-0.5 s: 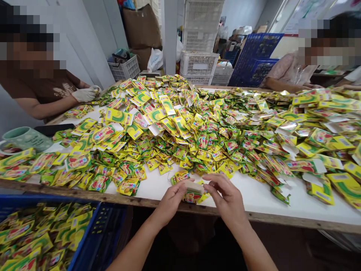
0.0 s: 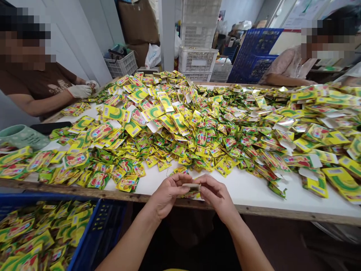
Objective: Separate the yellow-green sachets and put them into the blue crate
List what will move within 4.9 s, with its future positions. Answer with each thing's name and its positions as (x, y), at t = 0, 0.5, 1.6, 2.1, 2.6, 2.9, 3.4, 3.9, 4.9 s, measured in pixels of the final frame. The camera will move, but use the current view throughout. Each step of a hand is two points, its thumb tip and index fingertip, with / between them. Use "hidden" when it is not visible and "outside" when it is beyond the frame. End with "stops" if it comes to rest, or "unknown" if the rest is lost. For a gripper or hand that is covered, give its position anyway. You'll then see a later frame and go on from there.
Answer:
small yellow-green carton: (192, 190) (193, 187) (192, 189) (147, 184) hidden hidden hidden hidden hidden
yellow-green sachet bunch: hidden hidden (180, 175) (180, 175) (177, 179) (179, 186) (192, 188) (193, 183) (186, 182)
small yellow-green carton: hidden hidden hidden hidden hidden hidden hidden (157, 130) (184, 192)
left hand: (190, 190)/(190, 178) (194, 177)/(185, 184) (190, 192)/(195, 181) (139, 188)/(136, 178) unknown
right hand: (200, 187)/(195, 185) (199, 186)/(196, 181) (199, 188)/(196, 184) (190, 173)/(192, 175) (182, 180)/(178, 173) (183, 185)/(178, 181) (192, 186)/(194, 186) (194, 182)/(195, 181) (193, 184)/(186, 185)

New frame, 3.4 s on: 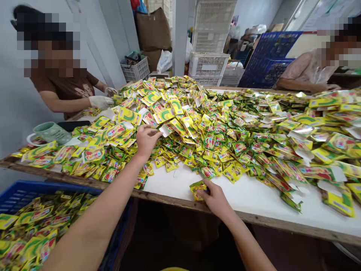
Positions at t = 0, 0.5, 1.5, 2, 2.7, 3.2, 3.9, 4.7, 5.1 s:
yellow-green sachet bunch: (199, 190) (200, 185) (193, 184) (195, 186) hidden hidden hidden hidden hidden
small yellow-green carton: hidden (167, 131) (191, 193) (194, 194) (198, 193) (201, 191) (198, 189) hidden hidden
left hand: (162, 132)/(157, 130) (167, 129)/(171, 131) (191, 183)/(192, 186) (200, 196)/(200, 185) (201, 195)/(205, 189) (202, 183)/(203, 176) (200, 180)/(201, 175) unknown
right hand: (199, 189)/(200, 189) (200, 184)/(201, 184) (200, 186)/(194, 186) (206, 188)/(193, 183) (203, 192)/(199, 190) (208, 184)/(204, 181) (205, 182)/(203, 178) (212, 175)/(205, 168) (207, 177)/(205, 171)

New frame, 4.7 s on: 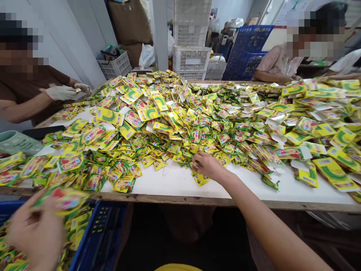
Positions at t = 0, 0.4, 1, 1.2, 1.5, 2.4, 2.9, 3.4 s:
yellow-green sachet bunch: (197, 166) (193, 170) (200, 174) (203, 181) (202, 181) (185, 172) hidden hidden
right hand: (200, 168)/(194, 162) (196, 170)/(194, 165) (201, 176)/(208, 178) (204, 180)/(208, 175) (204, 181)/(206, 176) (188, 174)/(182, 170) (189, 177)/(187, 174) (183, 174)/(180, 170)

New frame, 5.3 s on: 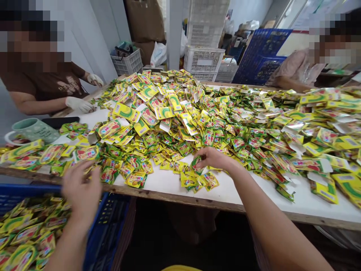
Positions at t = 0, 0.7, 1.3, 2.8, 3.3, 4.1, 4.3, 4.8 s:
yellow-green sachet bunch: (197, 163) (193, 173) (192, 172) (183, 173) hidden hidden hidden hidden
small yellow-green carton: hidden (186, 119) (163, 163) (182, 186) (181, 183) (182, 182) (180, 182) (180, 185)
right hand: (196, 168)/(195, 164) (194, 176)/(196, 172) (193, 172)/(195, 166) (187, 175)/(179, 170) (188, 178)/(189, 173) (185, 170)/(185, 170) (182, 172)/(185, 172) (186, 178)/(185, 179)

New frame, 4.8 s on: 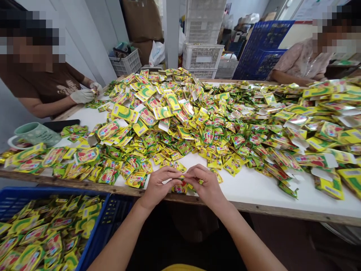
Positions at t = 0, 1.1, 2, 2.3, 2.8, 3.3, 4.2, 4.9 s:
yellow-green sachet bunch: hidden (192, 182) (207, 185) (223, 172) (205, 176) (185, 172) hidden hidden
small yellow-green carton: hidden hidden (181, 145) (193, 176) (198, 182) (185, 180) (185, 184) (185, 184)
right hand: (185, 178)/(184, 179) (197, 179)/(187, 179) (208, 181)/(208, 179) (220, 168)/(220, 166) (203, 176)/(206, 181) (193, 175)/(184, 170) (190, 174)/(186, 171) (189, 172)/(190, 174)

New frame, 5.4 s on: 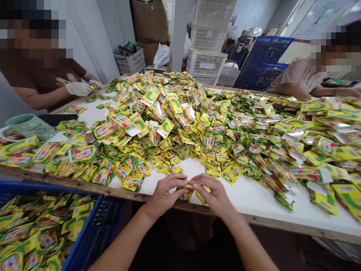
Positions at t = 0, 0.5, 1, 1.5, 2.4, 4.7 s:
small yellow-green carton: (185, 190) (179, 186) hidden hidden hidden hidden
yellow-green sachet bunch: hidden (211, 154) (203, 193) (220, 191) (193, 182) hidden
small yellow-green carton: hidden hidden hidden (147, 136) (189, 195) hidden
left hand: (187, 191)/(191, 182) (172, 184)/(175, 175) unknown
right hand: (197, 179)/(193, 181) (206, 157)/(209, 153) (209, 194)/(201, 189) (219, 191)/(222, 191) (199, 183)/(192, 183) (189, 167)/(185, 163)

